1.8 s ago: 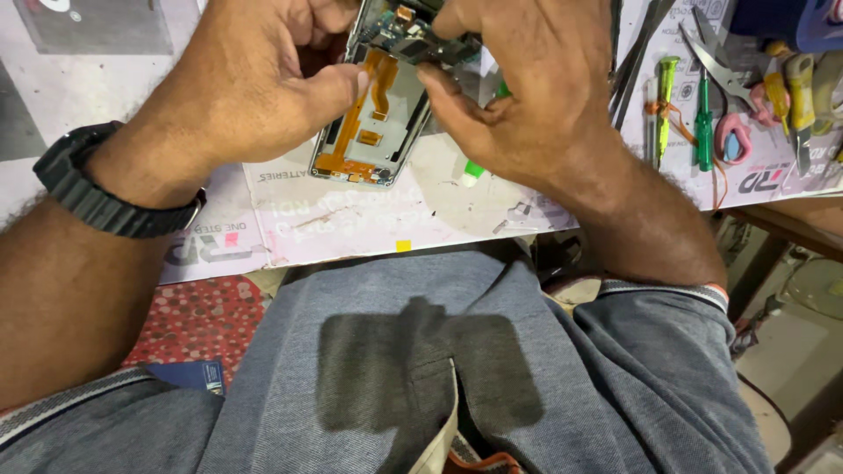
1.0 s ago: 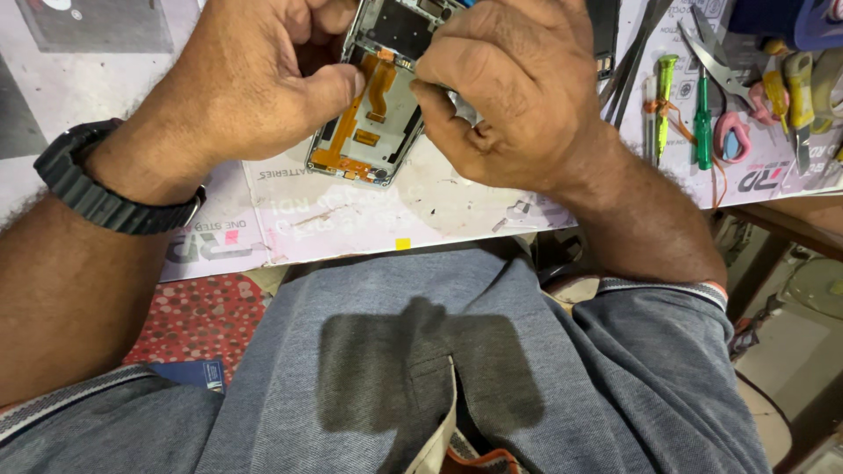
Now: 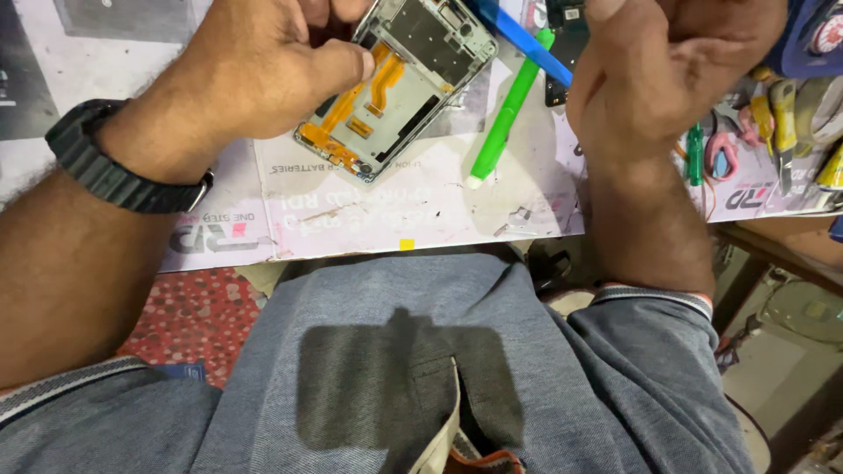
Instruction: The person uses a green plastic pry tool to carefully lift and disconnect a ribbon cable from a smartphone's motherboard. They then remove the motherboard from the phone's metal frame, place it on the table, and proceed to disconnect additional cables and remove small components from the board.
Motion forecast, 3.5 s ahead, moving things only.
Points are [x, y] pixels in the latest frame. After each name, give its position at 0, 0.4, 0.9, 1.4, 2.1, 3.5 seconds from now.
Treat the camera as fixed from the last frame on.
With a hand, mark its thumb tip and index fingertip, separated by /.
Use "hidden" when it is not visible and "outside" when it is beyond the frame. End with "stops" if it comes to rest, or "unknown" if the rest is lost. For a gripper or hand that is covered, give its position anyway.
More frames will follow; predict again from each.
blue smartphone motherboard: [495, 16] [538, 13] [512, 18] [431, 21] stops
left hand: [365, 64]/[385, 56] [361, 67]/[366, 59] [368, 61]/[371, 42] [367, 49]/[377, 42] [366, 46]/[380, 33] [372, 45]/[362, 39]

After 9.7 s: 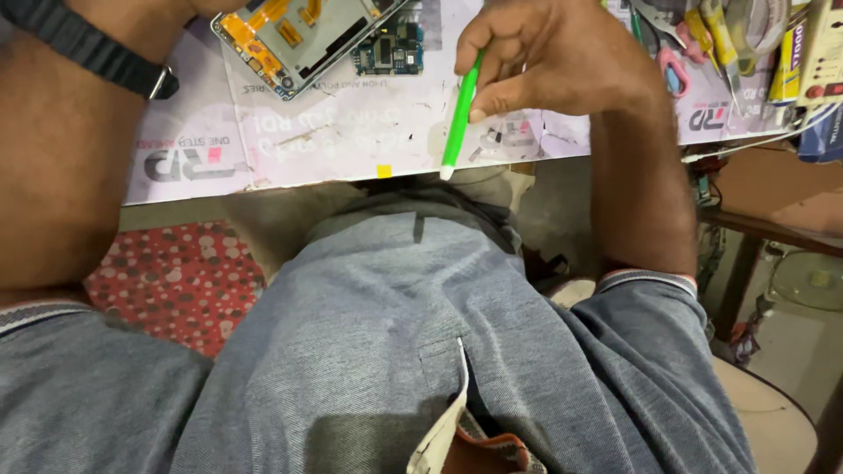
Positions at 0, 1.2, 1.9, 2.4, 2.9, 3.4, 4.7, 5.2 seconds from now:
opened smartphone frame with orange ribbon cables: [316, 16] [346, 0] [338, 20] [344, 4] [344, 15] outside [337, 6] [342, 40]
green plastic cutter tool with white end: [465, 100] outside outside outside outside outside outside outside
left hand: [327, 9]/[319, 15] outside outside outside outside outside [359, 21]/[347, 30] [347, 7]/[334, 17]
right hand: [472, 108]/[461, 70] outside outside unknown

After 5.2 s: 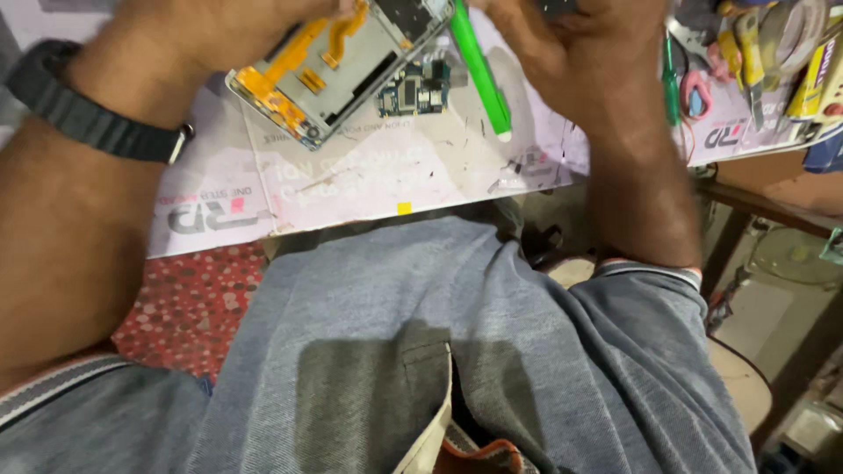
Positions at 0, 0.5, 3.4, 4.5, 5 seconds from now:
opened smartphone frame with orange ribbon cables: [342, 47] [350, 40] [351, 25] stops
blue smartphone motherboard: [414, 88] [414, 88] outside outside outside
left hand: [346, 11]/[331, 19] [347, 7]/[331, 9] outside outside outside

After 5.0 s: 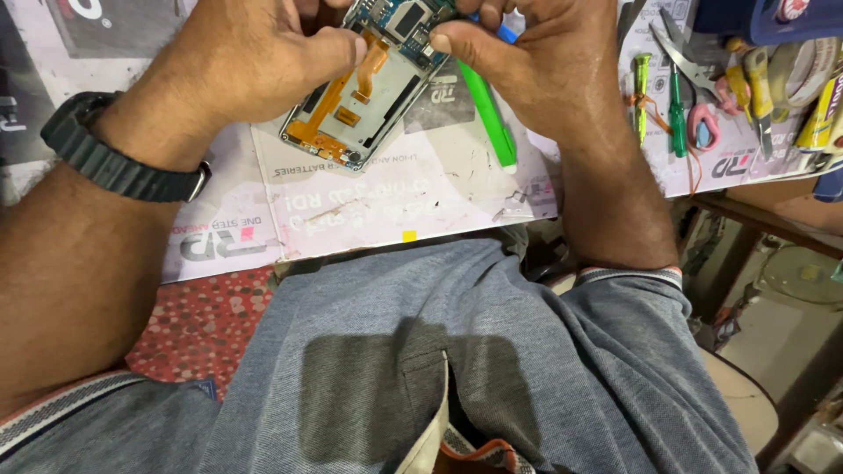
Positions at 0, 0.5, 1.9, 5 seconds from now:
opened smartphone frame with orange ribbon cables: [374, 75] [379, 74] [404, 55] [357, 86]
blue smartphone motherboard: [408, 25] [408, 21] [424, 3] [395, 48]
left hand: [358, 44]/[370, 36] [360, 37]/[360, 43] outside/[360, 17] [351, 13]/[353, 46]
right hand: [442, 31]/[487, 40] [443, 20]/[483, 32] [427, 49]/outside unknown

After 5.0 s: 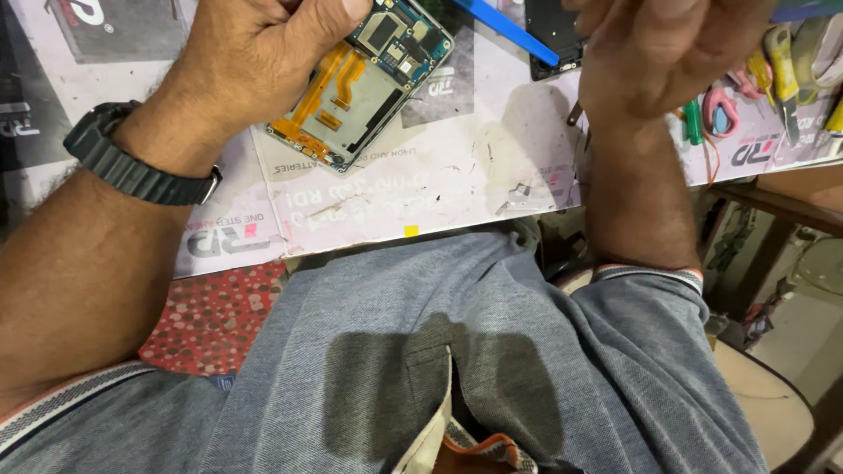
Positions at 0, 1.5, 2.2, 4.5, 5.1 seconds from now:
blue smartphone motherboard: [399, 38] [394, 29] [394, 30] [420, 34] [414, 19]
green plastic cutter tool with white end: hidden [581, 56] hidden hidden [464, 59]
left hand: [352, 4]/[357, 38] [345, 3]/[347, 29] [339, 1]/[344, 23] outside/[324, 24] [320, 2]/[333, 14]

